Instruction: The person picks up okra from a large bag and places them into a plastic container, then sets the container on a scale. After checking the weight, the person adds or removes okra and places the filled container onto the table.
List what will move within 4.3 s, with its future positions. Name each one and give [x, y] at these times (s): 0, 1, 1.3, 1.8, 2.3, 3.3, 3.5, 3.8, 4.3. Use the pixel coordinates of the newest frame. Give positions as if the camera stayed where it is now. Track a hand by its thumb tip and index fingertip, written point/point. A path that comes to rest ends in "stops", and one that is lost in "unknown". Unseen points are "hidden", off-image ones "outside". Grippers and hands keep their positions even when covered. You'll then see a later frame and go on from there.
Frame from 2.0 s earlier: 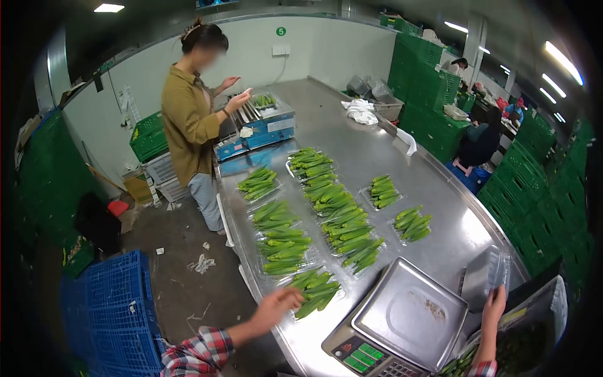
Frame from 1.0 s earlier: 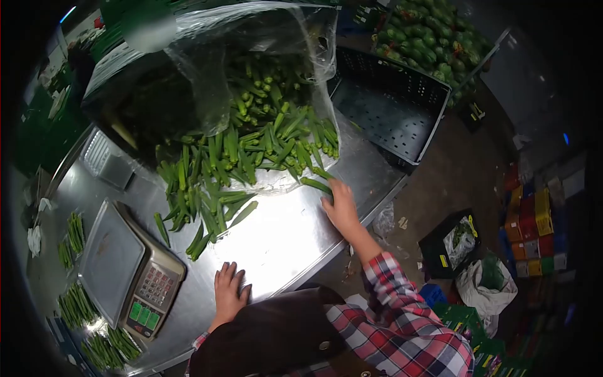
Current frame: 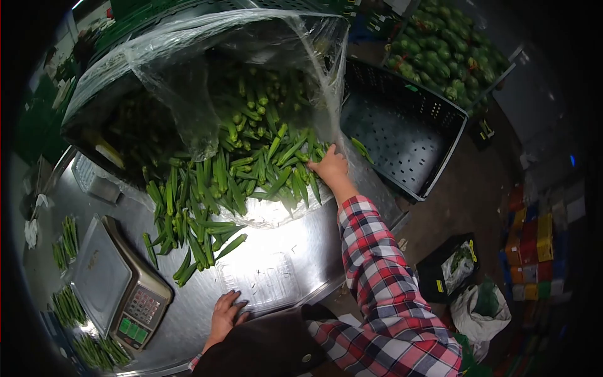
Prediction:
handful of okra: [318, 156] [295, 241] [242, 293] [256, 292] [256, 294] [255, 298] [255, 298] [255, 298] hidden
handful of okra: hidden hidden hidden [293, 181] [294, 179] [302, 211] [266, 258] [246, 284] [250, 287]
left hand: [248, 316]/[244, 305] [232, 313]/[227, 302] [226, 310]/[209, 290] [256, 308]/[248, 287] unknown
right hand: [312, 166]/[333, 145] [301, 256]/[275, 223] [256, 300]/[223, 287] [287, 186]/[302, 167] [285, 194]/[306, 160] [313, 225]/[304, 196] [283, 272]/[264, 245] [268, 288]/[245, 271] [269, 291]/[262, 274]

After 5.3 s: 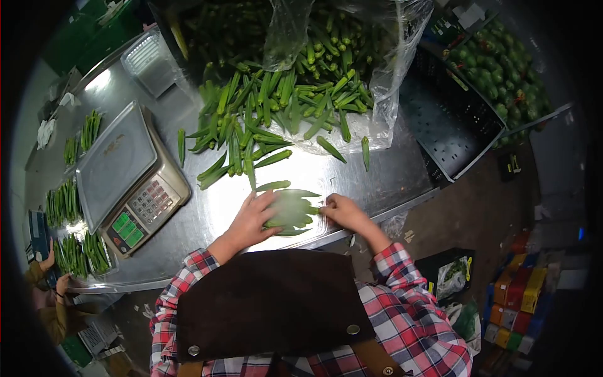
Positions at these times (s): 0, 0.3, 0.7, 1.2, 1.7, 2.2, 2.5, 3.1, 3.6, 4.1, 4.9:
clear plastic tray: [287, 211] [281, 209] [236, 189] [131, 167] [125, 170] stops
okra pod: hidden hidden hidden hidden hidden hidden [215, 178] [216, 184] [122, 163] hidden hidden
left hand: [279, 231]/[280, 202] [243, 212]/[234, 195] [192, 218]/[182, 196] [104, 246]/[102, 236] [166, 265]/[170, 257] [167, 266]/[171, 258] [165, 264]/[169, 258] [169, 262]/[172, 257] [169, 264]/[173, 258] [168, 264]/[173, 257] [148, 254]/[152, 248]
right hand: [321, 211]/[326, 204] [321, 206]/[323, 204] [285, 182]/[286, 181] [145, 149]/[151, 144] [218, 163]/[223, 164] [217, 166]/[220, 163] [250, 151]/[255, 148] [224, 182]/[222, 176] [122, 164]/[122, 151] [158, 146]/[159, 137] [148, 170]/[154, 166]

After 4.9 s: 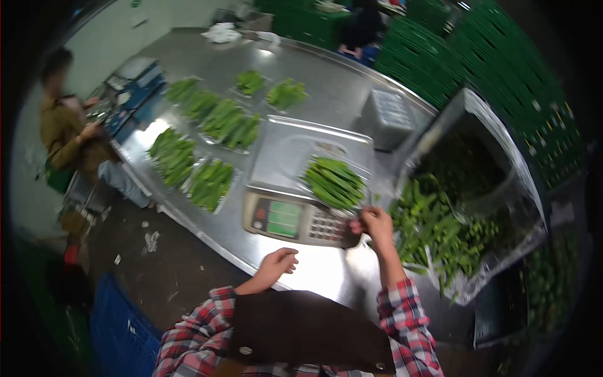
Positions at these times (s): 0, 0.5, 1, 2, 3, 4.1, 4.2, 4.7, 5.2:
clear plastic tray: [334, 183] [317, 209] [165, 126] [147, 128] hidden hidden hidden hidden hidden
clear plastic tray: hidden hidden hidden [391, 104] [377, 297] [383, 292] [383, 293] [380, 293] [385, 297]
handful of okra: hidden hidden hidden hidden hidden [461, 273] [457, 269] [447, 269] [385, 292]
left hand: [292, 257]/[296, 254] [273, 208]/[287, 209] [140, 144]/[147, 141] [128, 141]/[131, 137] [348, 303]/[358, 298] [364, 297]/[368, 293] [363, 298]/[367, 293] [359, 302]/[365, 296] [360, 305]/[371, 285]
right hand: [363, 211]/[362, 209] [363, 226]/[359, 223] [335, 163]/[336, 161] [383, 121]/[385, 118] [389, 322]/[396, 317] [455, 275]/[461, 273] [452, 271]/[459, 268] [446, 272]/[449, 264] [379, 297]/[384, 284]

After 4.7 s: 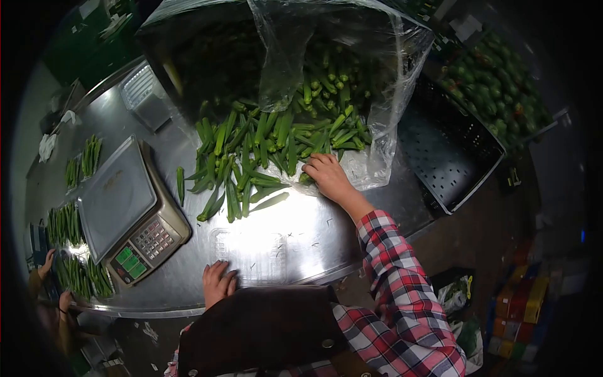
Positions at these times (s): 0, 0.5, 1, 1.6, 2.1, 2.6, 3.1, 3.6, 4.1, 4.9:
handful of okra: [308, 173] [235, 262] [247, 273] [245, 275] [241, 279] [243, 278] [243, 278] [239, 282] hidden hidden
handful of okra: hidden hidden [268, 183] [269, 192] [257, 243] [243, 249] [239, 250] hidden hidden hidden
handful of okra: hidden hidden hidden hidden hidden hidden [250, 198] [232, 257] [237, 251] hidden
left hand: [234, 282]/[232, 273] [232, 286]/[217, 265] [254, 287]/[244, 264] [237, 282]/[238, 265] [227, 286]/[201, 257] [241, 269]/[232, 243] [235, 282]/[223, 261] [223, 283]/[204, 266] [230, 281]/[222, 263] [239, 270]/[229, 250]
right hand: [317, 174]/[309, 164] [243, 266]/[240, 249] [273, 192]/[275, 179] [280, 203]/[280, 185] [256, 259]/[254, 241] [305, 253]/[307, 242] [260, 204]/[251, 181] [239, 270]/[232, 253] [229, 219]/[214, 215] [249, 210]/[256, 206]

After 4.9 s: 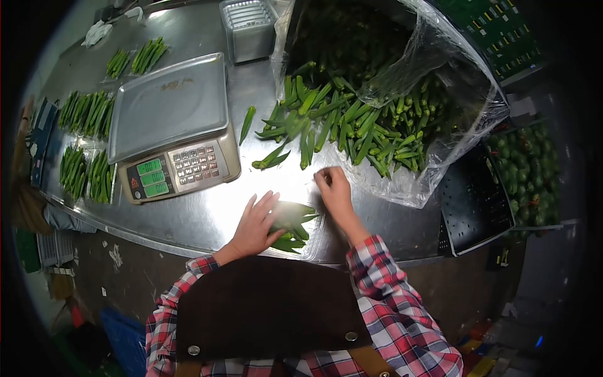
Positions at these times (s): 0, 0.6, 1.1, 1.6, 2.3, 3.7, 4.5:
clear plastic tray: [287, 227] [281, 227] [281, 225] [231, 145] [188, 117] stops
left hand: [283, 230]/[284, 206] [257, 231]/[260, 213] [243, 221]/[246, 198] [150, 183]/[147, 163] [185, 233]/[186, 226] stops
right hand: [316, 177]/[321, 177] [301, 212]/[303, 205] [320, 228]/[325, 226] [280, 151]/[280, 156] [307, 148]/[317, 147] [317, 145]/[323, 140] [246, 125]/[253, 110]

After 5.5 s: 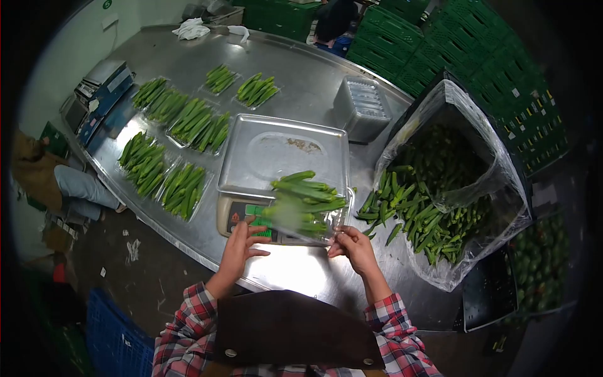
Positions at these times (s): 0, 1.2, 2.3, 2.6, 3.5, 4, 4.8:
clear plastic tray: [305, 207] [136, 157] [112, 153] [115, 143] [119, 137] [119, 137] hidden
clear plastic tray: hidden hidden [350, 83] [359, 90] [342, 259] [393, 283] [388, 283]
left hand: [244, 225]/[257, 221] [113, 170]/[121, 164] [99, 165]/[103, 165] [99, 155]/[103, 157] [239, 177]/[242, 155] [368, 257]/[372, 244] [404, 170]/[399, 152]
right hand: [340, 235]/[334, 228] [153, 252]/[137, 225] [333, 98]/[338, 95] [354, 116]/[356, 110] [364, 283]/[365, 277] [407, 290]/[411, 286] [519, 235]/[520, 225]

